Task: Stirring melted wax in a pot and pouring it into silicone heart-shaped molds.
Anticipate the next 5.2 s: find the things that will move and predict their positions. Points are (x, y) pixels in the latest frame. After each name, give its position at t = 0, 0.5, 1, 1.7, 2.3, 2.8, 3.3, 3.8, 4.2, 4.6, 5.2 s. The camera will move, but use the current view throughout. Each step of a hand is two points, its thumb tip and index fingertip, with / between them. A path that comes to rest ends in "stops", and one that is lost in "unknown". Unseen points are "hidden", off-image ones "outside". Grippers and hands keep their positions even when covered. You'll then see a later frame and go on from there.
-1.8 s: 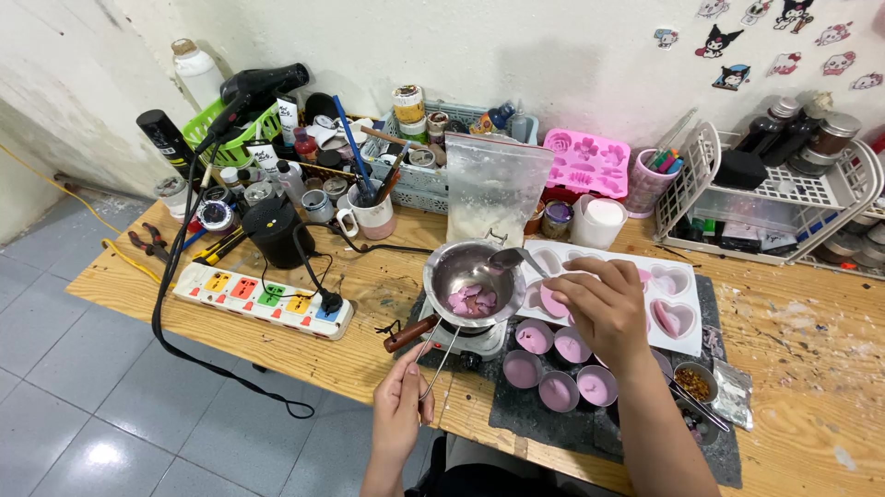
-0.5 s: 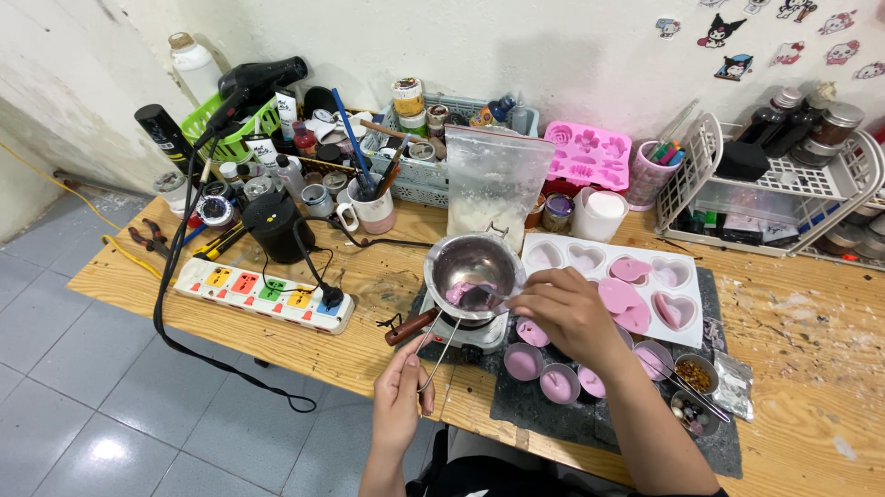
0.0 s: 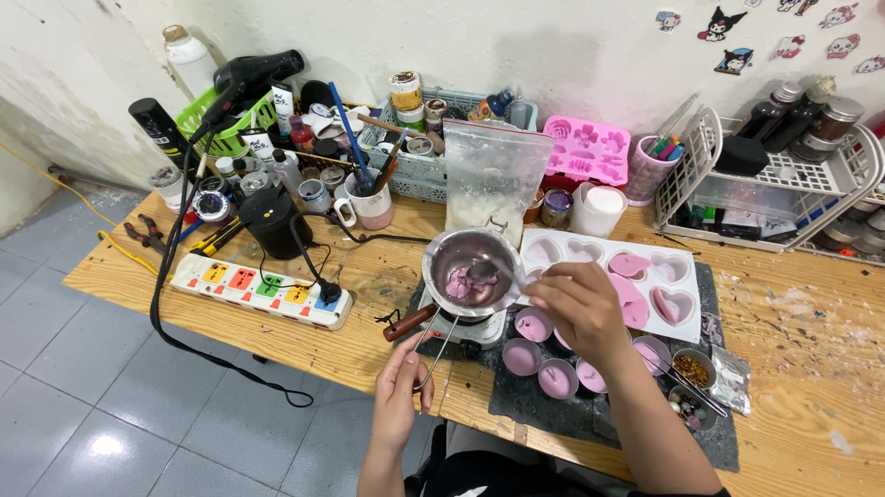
metal spoon: (503, 276) (506, 256) (524, 238) (520, 243) (520, 247) (519, 248) (520, 249) (517, 248) (508, 267) (503, 280) (504, 277)
left hand: (413, 353)/(429, 332) (415, 356)/(429, 336) (401, 341)/(416, 311) (408, 350)/(420, 334) (412, 337)/(443, 346) (404, 327)/(431, 335) (420, 342)/(451, 346) (437, 355)/(476, 363) (491, 364)/(517, 368) (396, 349)/(447, 354) (391, 312)/(410, 331)
right hand: (527, 298)/(527, 287) (532, 297)/(531, 280) (564, 271)/(561, 262) (559, 275)/(556, 266) (560, 278)/(557, 269) (560, 279)/(556, 271) (557, 277)/(555, 269) (555, 276)/(554, 268) (539, 282)/(535, 274) (525, 292)/(522, 283) (527, 290)/(524, 282)

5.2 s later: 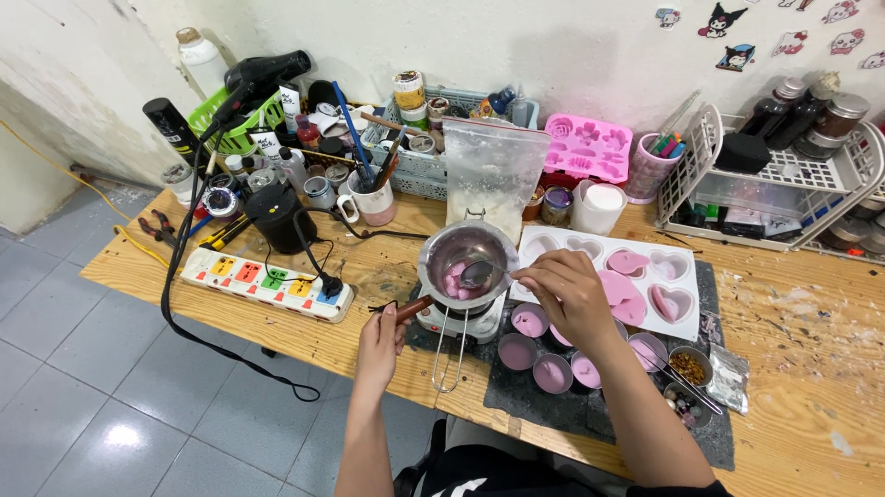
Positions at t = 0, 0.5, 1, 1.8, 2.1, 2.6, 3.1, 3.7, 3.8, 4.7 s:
steel melting pot with wire handle: (467, 264) (468, 264) (464, 263) (457, 255) (457, 256) (456, 248) (463, 265) stops
metal spoon: (498, 271) (500, 266) (500, 259) (505, 246) (505, 246) (504, 245) (503, 247) (501, 251) (501, 254) (490, 267)
left hand: (390, 306)/(409, 325) (382, 313)/(413, 334) (453, 344)/(459, 352) (445, 337)/(443, 348) (435, 334)/(438, 342) (435, 326)/(441, 337) (447, 343)/(453, 351) (429, 330)/(459, 347) (429, 331)/(460, 346) (430, 339)/(459, 337)
right hand: (520, 283)/(517, 275) (522, 280)/(519, 272) (529, 278)/(526, 266) (542, 269)/(540, 262) (544, 269)/(540, 263) (541, 270)/(539, 263) (541, 269)/(536, 262) (535, 272)/(533, 264) (533, 274)/(530, 266) (503, 273)/(503, 266)

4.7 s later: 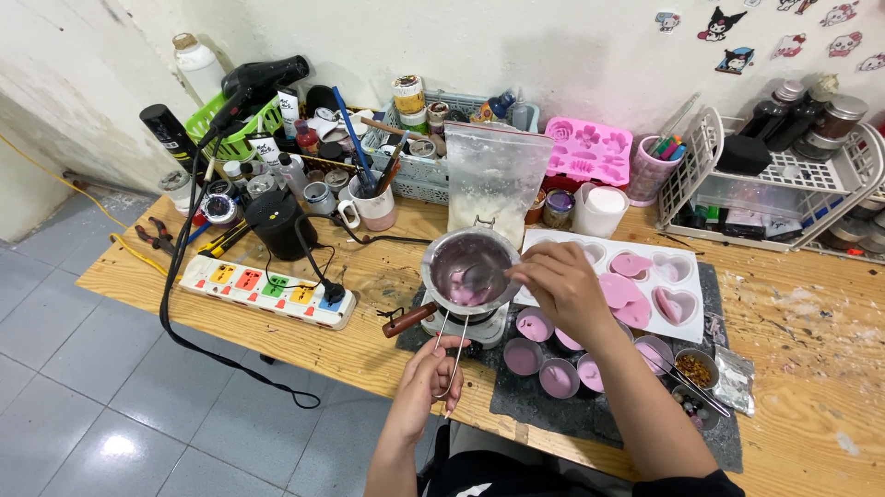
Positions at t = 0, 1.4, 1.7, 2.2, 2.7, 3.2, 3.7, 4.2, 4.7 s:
metal spoon: (499, 273) (505, 268) (498, 267) (501, 274) (500, 254) (495, 271) (476, 265) (512, 263) (518, 246)
left hand: (439, 347)/(467, 344) (442, 353)/(463, 341) (445, 352)/(464, 340) (445, 352)/(463, 341) (445, 354)/(461, 342) (448, 353)/(464, 341) (436, 337)/(483, 354) stops
right hand: (513, 280)/(512, 273) (520, 276)/(521, 269) (511, 283)/(510, 276) (510, 277)/(513, 271) (516, 274)/(518, 264) (507, 281)/(509, 275) (491, 265)/(489, 261) (525, 273)/(523, 265) (546, 272)/(543, 259)

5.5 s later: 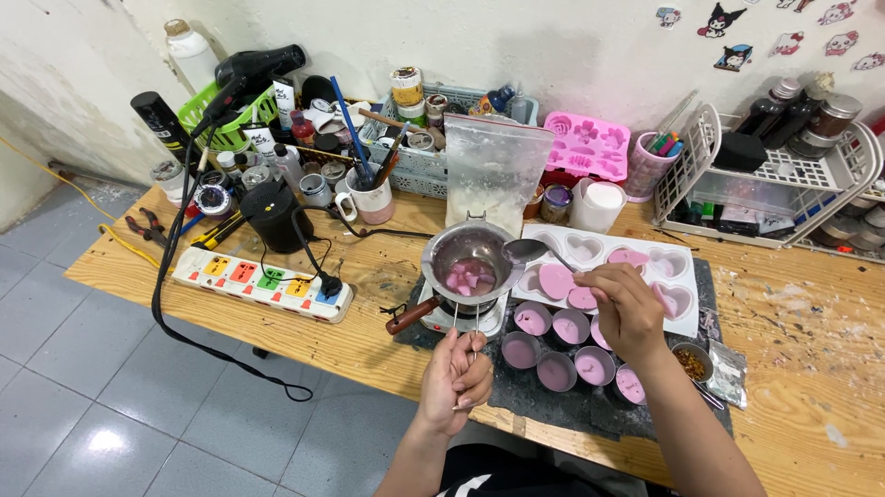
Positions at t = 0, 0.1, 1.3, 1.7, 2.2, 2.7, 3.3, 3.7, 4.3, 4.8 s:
metal spoon: (549, 250) (549, 252) (544, 258) (556, 260) (551, 277) (526, 268) (549, 237) stops
left hand: (449, 327)/(477, 349) (449, 327)/(477, 348) (450, 329)/(479, 352) (455, 330)/(482, 352) (461, 327)/(493, 348) (464, 323)/(496, 344) (452, 330)/(479, 353) stops
right hand: (589, 283)/(588, 278) (587, 285)/(586, 280) (579, 281)/(572, 275) (587, 292)/(585, 287) (572, 309)/(571, 300) (562, 286)/(555, 283) (592, 260)/(585, 257) (590, 274)/(585, 272) (595, 265)/(582, 261) (598, 258)/(584, 255)

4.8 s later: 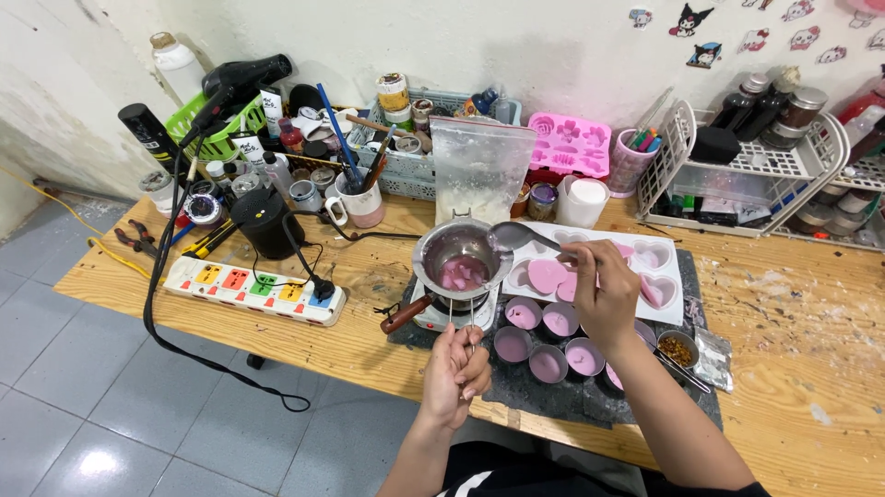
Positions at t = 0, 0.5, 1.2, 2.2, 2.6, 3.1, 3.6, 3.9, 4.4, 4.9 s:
metal spoon: (535, 236) (520, 248) (522, 257) (525, 224) (547, 240) (509, 251) (560, 216) (560, 242) (510, 238) (490, 270)
right hand: (580, 248)/(568, 246) (558, 269)/(550, 265) (559, 287)/(557, 281) (559, 246)/(555, 241) (578, 266)/(574, 264) (554, 267)/(542, 264) (607, 224)/(593, 225) (607, 238)/(595, 242) (550, 243)/(540, 244) (516, 249)/(504, 258)

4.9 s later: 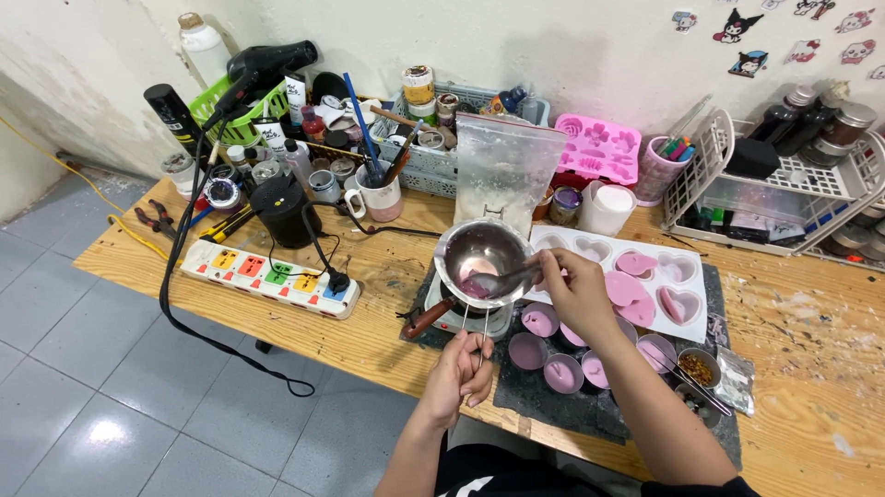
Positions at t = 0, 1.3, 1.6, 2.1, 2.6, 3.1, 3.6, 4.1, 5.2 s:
metal spoon: (513, 275) (522, 272) (515, 244) (524, 255) (526, 258) (529, 262) (526, 263) (523, 262) (508, 266)
left hand: (458, 330)/(486, 357) (460, 329)/(492, 355) (453, 323)/(481, 350) (453, 326)/(485, 345) (454, 327)/(488, 341) (415, 331)/(468, 337) (409, 305)/(431, 308) (408, 309)/(429, 314) (455, 341)/(483, 332)
right hand: (543, 256)/(529, 264) (541, 257)/(528, 264) (543, 253)/(534, 248) (549, 265)/(542, 260) (552, 268)/(544, 262) (555, 270)/(548, 265) (553, 273)/(547, 267) (546, 271)/(540, 265) (544, 237)/(529, 247)

